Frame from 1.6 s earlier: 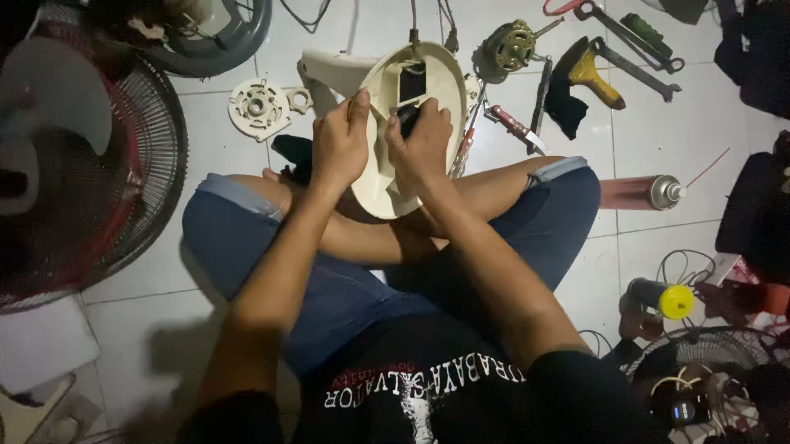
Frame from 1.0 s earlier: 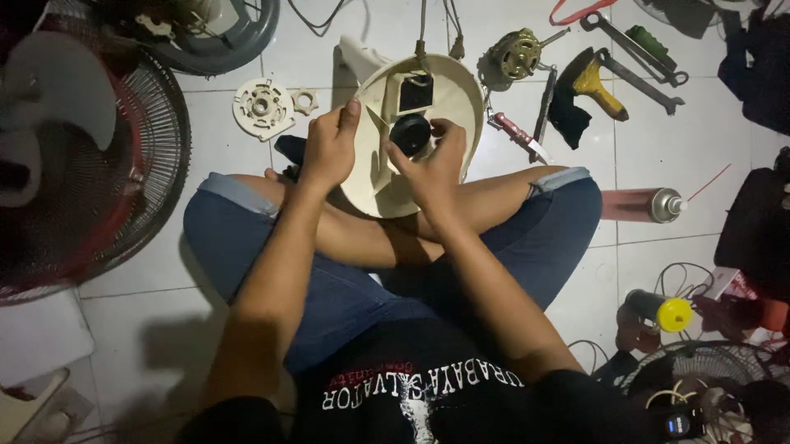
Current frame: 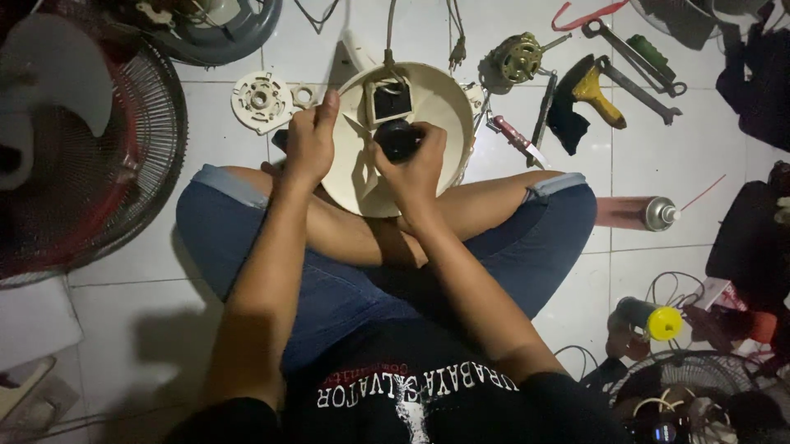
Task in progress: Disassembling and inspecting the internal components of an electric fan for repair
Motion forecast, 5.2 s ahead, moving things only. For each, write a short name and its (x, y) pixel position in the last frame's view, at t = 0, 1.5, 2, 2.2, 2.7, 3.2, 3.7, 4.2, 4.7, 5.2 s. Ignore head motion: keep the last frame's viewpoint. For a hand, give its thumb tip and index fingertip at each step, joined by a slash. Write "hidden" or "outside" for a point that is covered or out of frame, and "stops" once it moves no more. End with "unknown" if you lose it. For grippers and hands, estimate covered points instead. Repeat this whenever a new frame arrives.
right hand: (378, 150)/(412, 126) (370, 148)/(408, 128) (375, 162)/(383, 125) (382, 157)/(369, 139) (371, 147)/(412, 134) (377, 153)/(411, 132) (373, 158)/(402, 128) (374, 157)/(402, 125) (370, 158)/(399, 123) (367, 156)/(418, 124)

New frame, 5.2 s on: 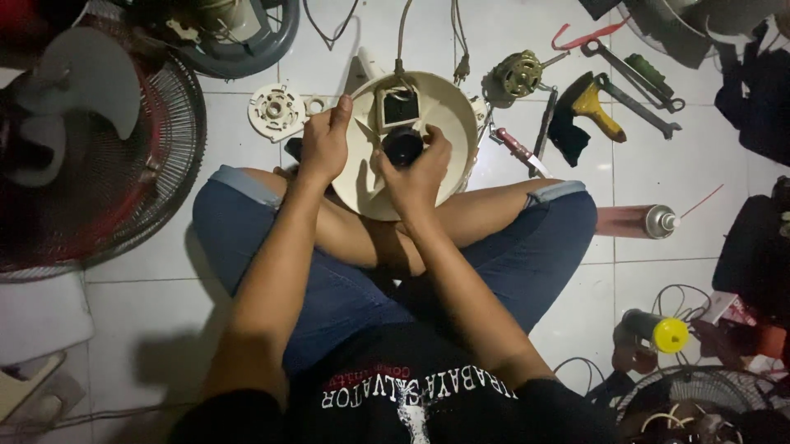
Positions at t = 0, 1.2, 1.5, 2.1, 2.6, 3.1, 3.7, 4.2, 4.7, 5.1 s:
black plastic locking ring nut: (402, 148) (403, 147) (403, 148) (398, 151) (397, 152) (397, 148) (399, 151) (399, 154) (455, 145) (498, 127)
left hand: (347, 100)/(348, 138) (348, 98)/(346, 138) (347, 100)/(349, 137) (345, 105)/(346, 140) (346, 106)/(347, 140) (345, 102)/(345, 139) (345, 107)/(343, 143) (344, 105)/(342, 142) (343, 105)/(349, 120) (344, 110)/(349, 112)
right hand: (377, 156)/(427, 126) (379, 162)/(424, 129) (384, 167)/(420, 127) (382, 175)/(402, 132) (389, 160)/(390, 138) (370, 175)/(398, 135) (382, 176)/(391, 137) (378, 164)/(419, 136) (432, 157)/(466, 128) (479, 130)/(510, 107)

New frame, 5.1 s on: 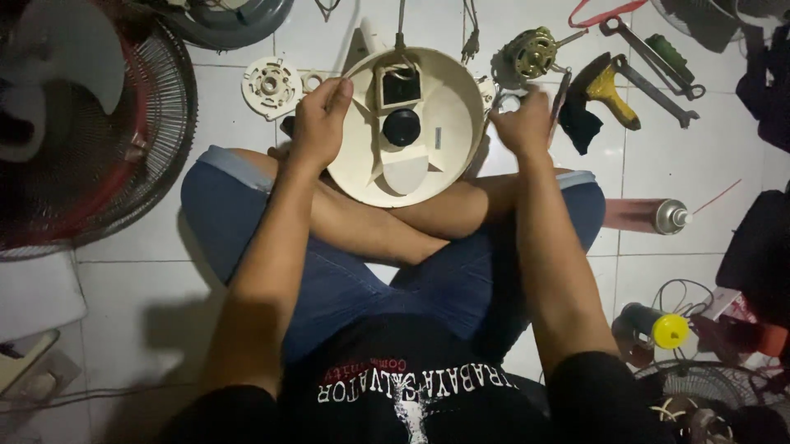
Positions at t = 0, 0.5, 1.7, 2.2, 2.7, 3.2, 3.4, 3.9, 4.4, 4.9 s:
round cream fan base: (405, 127) (404, 126) (455, 170) (439, 153) (438, 150) (453, 157) (468, 174) (478, 188) (469, 213) (463, 213)
cream fan stand column: (365, 39) (373, 31) (426, 85) (420, 63) (421, 66) (421, 77) (435, 98) (451, 105) (447, 112) (423, 85)
grey power cord with plug: (401, 19) (401, 19) (493, 52) (478, 47) (471, 49) (495, 53) (516, 71) (529, 90) (522, 104) (504, 99)
left hand: (349, 87)/(354, 89) (349, 83)/(351, 101) (416, 186)/(435, 152) (414, 161)/(392, 105) (416, 159)/(387, 116) (422, 173)/(406, 129) (425, 197)/(436, 168) (432, 206)/(459, 180) (429, 118)/(410, 112) (415, 65)/(408, 86)
right hand: (491, 111)/(526, 87) (473, 115)/(489, 97) (459, 193)/(529, 146) (440, 166)/(511, 127) (433, 162)/(503, 127) (444, 164)/(516, 130) (461, 187)/(533, 156) (489, 199)/(523, 186) (489, 215)/(519, 202) (492, 220)/(522, 206)

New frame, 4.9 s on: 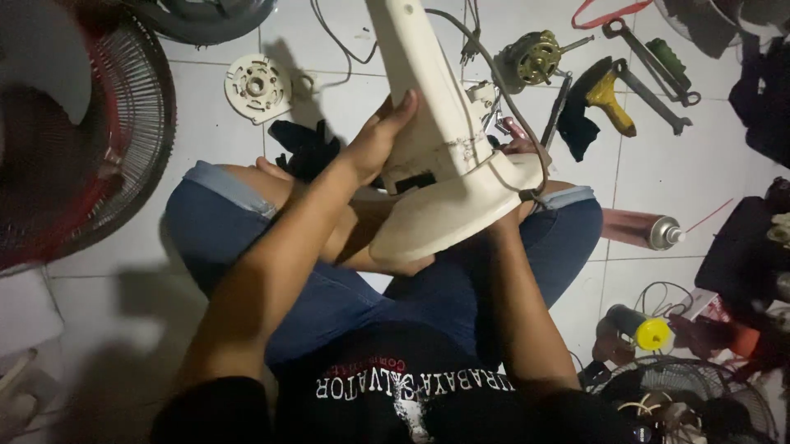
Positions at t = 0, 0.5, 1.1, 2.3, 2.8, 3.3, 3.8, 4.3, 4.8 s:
round cream fan base: (459, 210) (465, 209) (527, 206) (540, 189) (468, 202) (419, 190) (426, 194) stops
cream fan stand column: (426, 99) (395, 83) (389, 80) (390, 88) (382, 83) (370, 63) stops
grey power cord with plug: (509, 96) (529, 69) (518, 42) (507, 45) (521, 52) (491, 72) (496, 76) (501, 75) (522, 88)
left hand: (420, 85)/(409, 92) (389, 93)/(382, 65) (372, 87)/(367, 55) (394, 104)/(387, 81) (362, 91)/(371, 77) (363, 74)/(371, 85) stops
right hand: (488, 217)/(520, 205) (491, 219)/(520, 202) (489, 222)/(517, 202) (455, 183)/(489, 147) (450, 180)/(486, 137) (443, 181)/(495, 157) (450, 156)/(473, 125) (449, 140)/(483, 129) (472, 137)/(492, 136)

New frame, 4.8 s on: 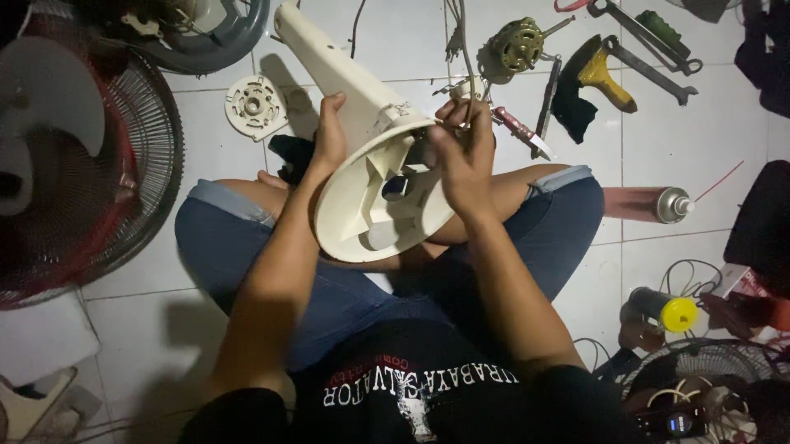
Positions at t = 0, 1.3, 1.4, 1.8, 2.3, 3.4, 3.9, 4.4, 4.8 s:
round cream fan base: (393, 191) (421, 211) (420, 208) (459, 203) (473, 163) (384, 186) stops
cream fan stand column: (344, 76) (321, 87) (314, 81) (310, 79) (320, 80) (302, 63) (320, 55) (370, 87) (370, 87)
grey power cord with plug: (469, 72) (473, 78) (469, 75) (420, 59) (401, 50) (407, 43) (433, 83) (448, 63) (407, 48)
left hand: (334, 90)/(350, 100) (295, 81)/(316, 82) (289, 79)/(305, 76) (293, 78)/(301, 69) (298, 61)/(308, 65) (309, 66)/(309, 84) (315, 75)/(297, 84) (457, 76)/(429, 66) (414, 77)/(437, 70)
right hand: (430, 126)/(451, 123) (471, 139)/(467, 136) (473, 137)/(465, 133) (461, 139)/(449, 119) (451, 125)/(441, 110) (438, 124)/(426, 112) (430, 129)/(413, 115) (426, 126)/(417, 115) (425, 123)/(416, 113)

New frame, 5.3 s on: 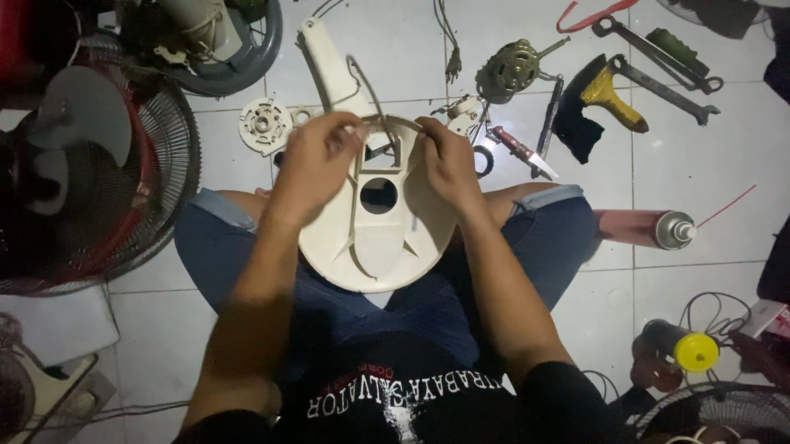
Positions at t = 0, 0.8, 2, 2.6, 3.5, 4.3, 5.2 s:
round cream fan base: (378, 205) (381, 209) (376, 238) (382, 236) (348, 237) (261, 172) (237, 156)
grey power cord with plug: (370, 96) (350, 76) (293, 133) (287, 119) (415, 151) (347, 132) (379, 104)
left hand: (361, 141)/(364, 131) (361, 50)/(384, 56) (231, 159)/(267, 162) (260, 49)/(308, 42) (277, 187)/(303, 178) (191, 175)/(184, 142) (136, 176)/(146, 149)
right hand: (430, 141)/(414, 122) (419, 148)/(411, 129) (437, 163)/(420, 137) (438, 171)/(430, 145) (429, 182)/(415, 164) (387, 141)/(389, 121) (432, 136)/(424, 126)

